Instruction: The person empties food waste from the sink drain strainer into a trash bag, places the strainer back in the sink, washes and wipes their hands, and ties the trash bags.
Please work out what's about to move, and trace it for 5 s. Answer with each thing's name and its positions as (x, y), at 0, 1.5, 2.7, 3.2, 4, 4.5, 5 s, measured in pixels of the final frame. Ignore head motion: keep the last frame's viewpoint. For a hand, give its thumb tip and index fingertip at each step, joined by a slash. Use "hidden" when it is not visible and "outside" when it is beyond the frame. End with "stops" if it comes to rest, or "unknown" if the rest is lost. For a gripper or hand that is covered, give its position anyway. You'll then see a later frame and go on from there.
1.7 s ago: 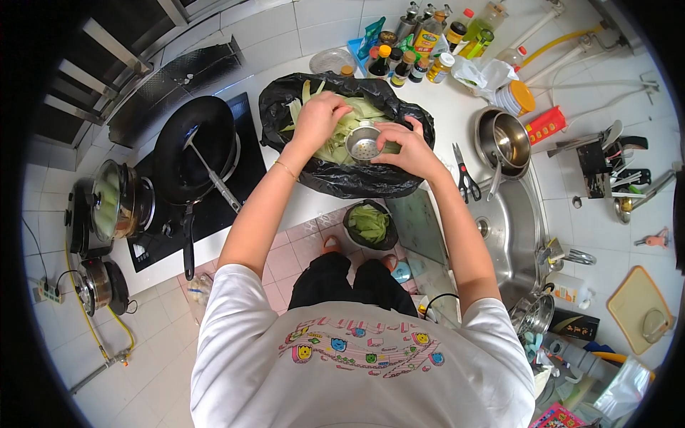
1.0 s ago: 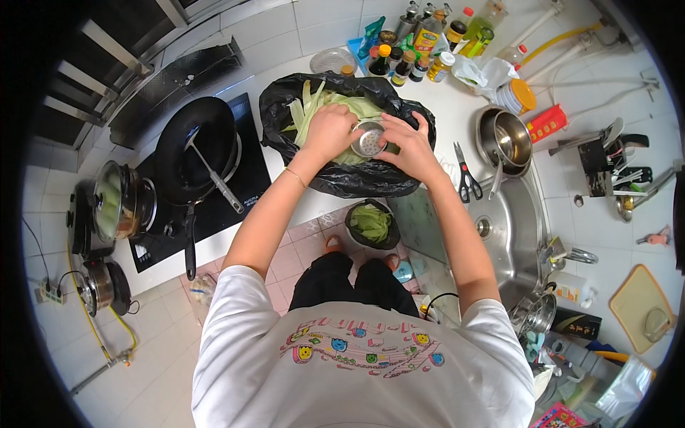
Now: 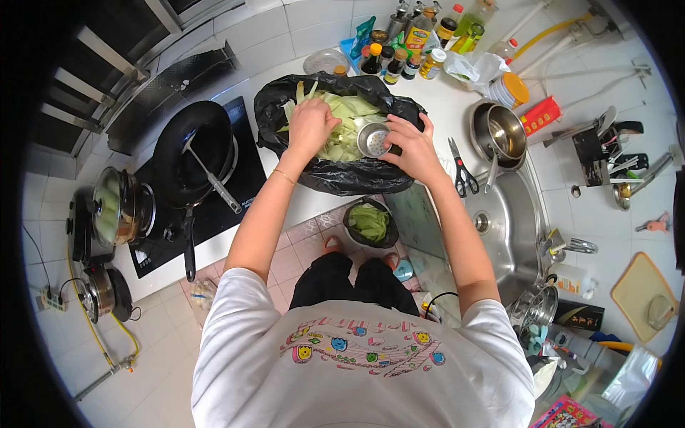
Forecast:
small metal drain strainer: (375, 140) (503, 224) (489, 225) (479, 221) stops
left hand: (337, 121)/(328, 118) (520, 222)/(519, 225) (505, 225)/(509, 222) (453, 197)/(453, 192) (353, 140)/(354, 133) (366, 147)/(361, 140) (355, 138)/(358, 127)
right hand: (385, 157)/(392, 146) (510, 244)/(521, 243) (497, 235)/(503, 234) (481, 223)/(487, 219) (443, 191)/(446, 187) (441, 204)/(445, 205) (393, 151)/(391, 142)

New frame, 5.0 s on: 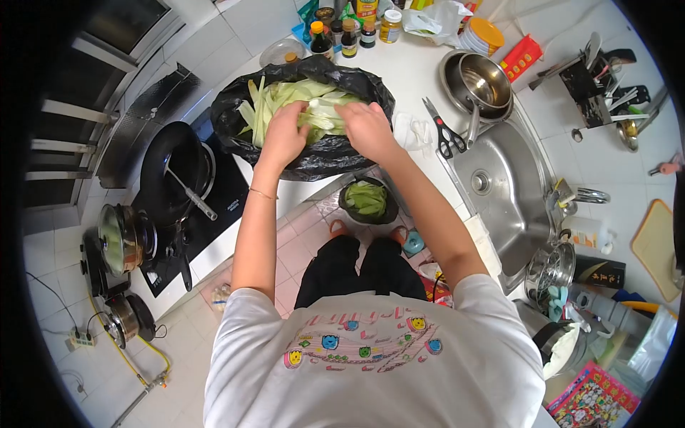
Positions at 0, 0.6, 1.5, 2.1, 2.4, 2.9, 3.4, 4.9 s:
chrome gooseneck faucet: (589, 195) (589, 195) (589, 195) (589, 195) (598, 192) (603, 219) (600, 220) (596, 206)
left hand: (304, 122)/(304, 110) (372, 110)/(365, 112) (541, 178)/(542, 186) (567, 185)/(562, 189) (583, 187)/(581, 187) (587, 241)/(588, 236) (588, 248)/(586, 240) (584, 224)/(585, 215)
right hand: (345, 125)/(340, 116) (443, 160)/(444, 143) (549, 204)/(553, 199) (556, 179)/(555, 175) (560, 167)/(555, 165) (560, 227)/(557, 220) (530, 245)/(529, 235) (552, 206)/(553, 198)

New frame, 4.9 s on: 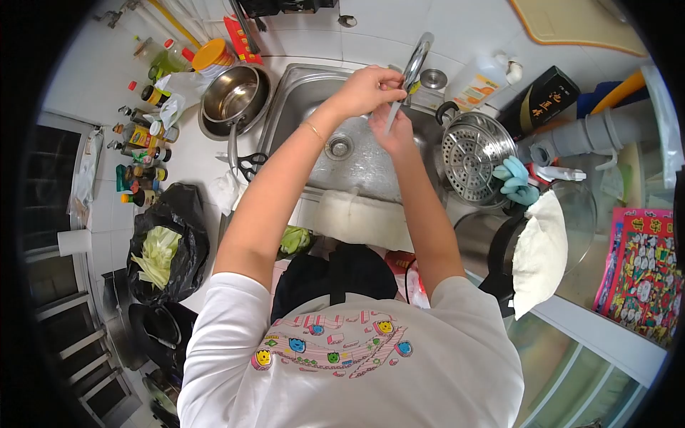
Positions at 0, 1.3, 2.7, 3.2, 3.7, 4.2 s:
cream dishcloth: (362, 218) (362, 218) (362, 218) (360, 222) (349, 214) (332, 179)
chrome gooseneck faucet: (417, 56) (384, 31) (397, 71) stops
left hand: (404, 96)/(402, 83) (349, 58)/(351, 45) (364, 149)/(357, 161) (338, 197)/(341, 186) (320, 183)/(317, 179) (284, 166)/(287, 159)
right hand: (394, 106)/(384, 100) (330, 58)/(315, 67) (369, 131)/(355, 138) (358, 130)/(346, 138) (340, 195)/(339, 192) (345, 159)/(348, 163)

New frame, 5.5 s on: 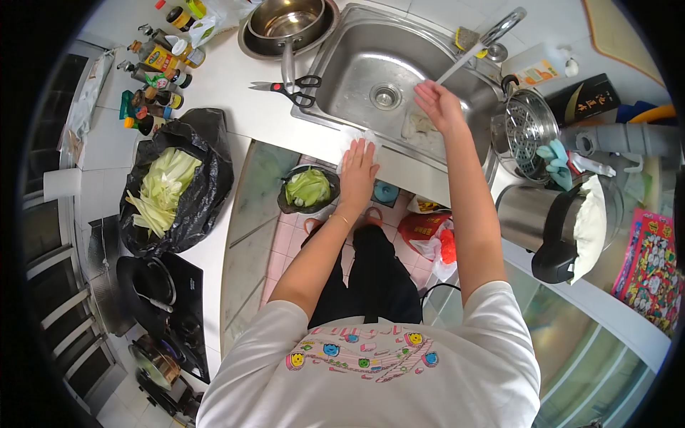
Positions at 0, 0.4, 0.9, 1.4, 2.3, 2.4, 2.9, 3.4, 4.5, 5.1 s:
crumpled white paper towel: (359, 144) (414, 161) (365, 116) (428, 135) (470, 166) (483, 174) (489, 176) (498, 189) (444, 173) (380, 149)
left hand: (376, 165)/(372, 144) (412, 175)/(419, 168) (376, 128)/(371, 128) (411, 141)/(418, 138) (453, 167)/(455, 164) (466, 174)/(469, 169) (460, 178)/(467, 180) (466, 198)/(479, 199) (399, 175)/(408, 182) (359, 162)/(363, 158)
right hand: (435, 83)/(424, 82) (443, 81)/(430, 78) (438, 76)/(423, 76) (463, 55)/(454, 52) (506, 164)/(492, 158) (512, 167)/(496, 160) (518, 167)/(498, 162) (522, 167)/(502, 161) (494, 145)/(473, 143) (468, 132)/(446, 133)

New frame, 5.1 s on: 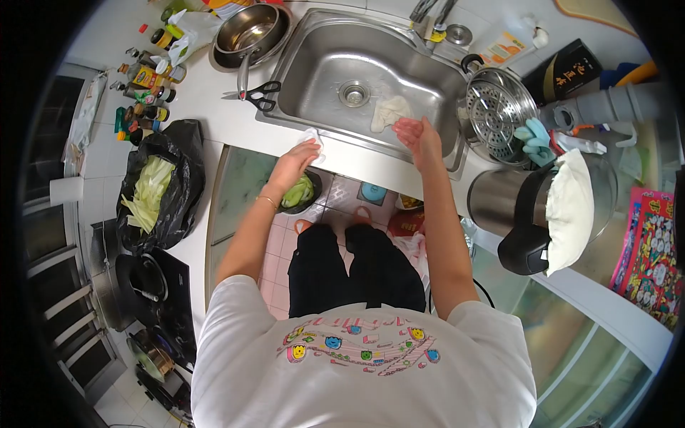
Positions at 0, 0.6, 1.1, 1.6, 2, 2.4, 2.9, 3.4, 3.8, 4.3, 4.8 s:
small black bin bag with green scraps: (299, 192) (299, 192) (299, 192) (299, 192) (299, 192) (290, 191) (279, 198) (276, 192) (271, 192) (266, 191) (275, 189)
crumpled white paper towel: (311, 140) (274, 162) (231, 178) (237, 207) (265, 190) (259, 196) stops
left hand: (313, 157)/(317, 153) (287, 163)/(292, 153) (253, 168)/(251, 162) (259, 207)/(257, 202) (280, 190)/(277, 188) (269, 202)/(266, 204) (260, 197)/(259, 198) (250, 204)/(250, 204) (243, 205)/(243, 204) (238, 212)/(239, 212) (251, 204)/(252, 204)
right hand: (424, 117)/(400, 120) (393, 112)/(372, 119) (369, 111)/(351, 120) (299, 151)/(296, 150) (314, 186)/(320, 180) (314, 178)/(319, 176) (291, 183)/(292, 180) (298, 171)/(300, 171) stops

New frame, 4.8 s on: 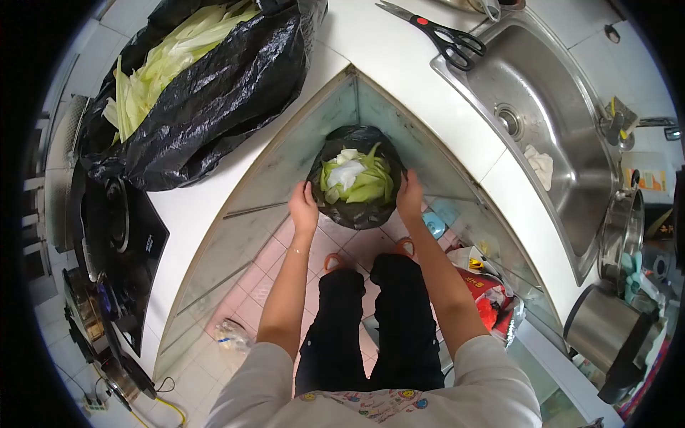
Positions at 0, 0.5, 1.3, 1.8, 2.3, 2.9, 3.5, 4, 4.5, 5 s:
large black bag of corn husks: (198, 88) (198, 88) (198, 88) (198, 88) (199, 77) (182, 74) (228, 77) (284, 97) (364, 247) (388, 280)
small black bin bag with green scraps: (356, 179) (353, 176) (341, 191) (311, 290) (356, 248) (376, 285) (310, 361) (321, 344) (426, 415) (435, 347)
left hand: (310, 181)/(309, 181) (293, 177)/(294, 178) (285, 204)/(283, 201) (334, 265)/(327, 252) (123, 188)/(102, 145) (96, 275)/(73, 258) (247, 345)/(216, 286) outside (207, 145)/(218, 122) (358, 258)/(362, 250)
right hand: (404, 175)/(403, 172) (408, 180)/(409, 177) (401, 186)/(410, 183) (316, 274)/(317, 268) (393, 222)/(393, 249) (456, 249)/(420, 259) (216, 230)/(308, 278) (359, 317)/(377, 328) (481, 400)/(463, 404) (450, 320)/(441, 319)

